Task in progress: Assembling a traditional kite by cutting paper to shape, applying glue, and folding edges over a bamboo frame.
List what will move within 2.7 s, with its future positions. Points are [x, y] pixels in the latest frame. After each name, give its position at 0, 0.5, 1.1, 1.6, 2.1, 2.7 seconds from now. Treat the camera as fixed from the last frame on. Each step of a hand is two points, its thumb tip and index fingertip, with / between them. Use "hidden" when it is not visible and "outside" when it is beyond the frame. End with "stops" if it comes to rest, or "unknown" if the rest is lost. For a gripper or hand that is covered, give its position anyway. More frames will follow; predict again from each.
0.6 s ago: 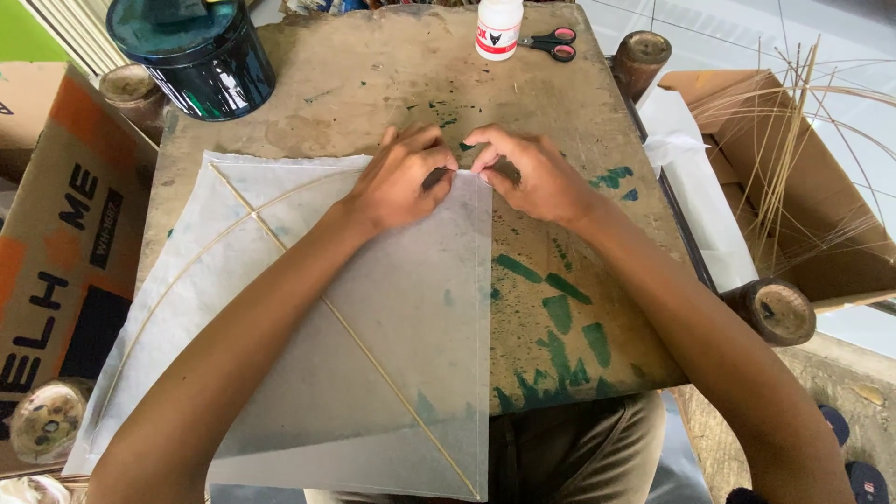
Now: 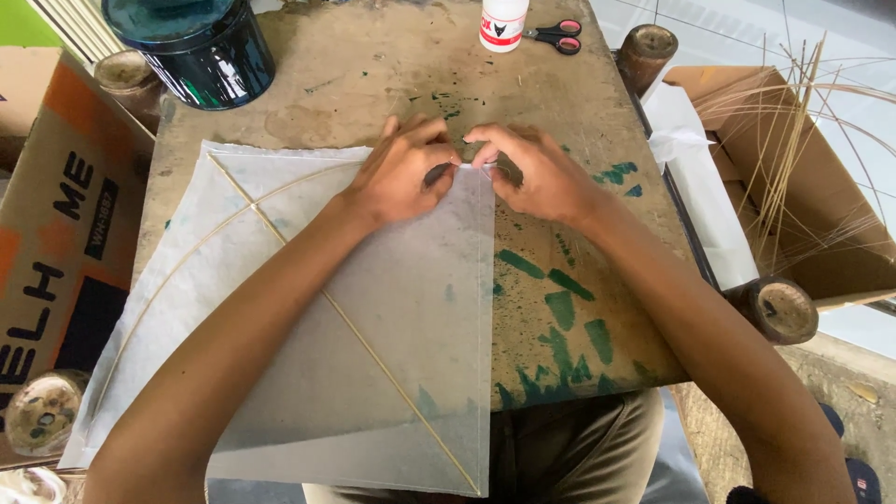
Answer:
left hand: [452, 171]/[447, 174] [452, 171]/[449, 175] [442, 169]/[452, 170] [444, 174]/[452, 182] [445, 176]/[453, 183] [440, 178]/[465, 171]
right hand: [492, 170]/[461, 130] [499, 168]/[475, 130] [498, 167]/[471, 131] [498, 165]/[470, 126] [501, 180]/[463, 130] [516, 167]/[469, 121]

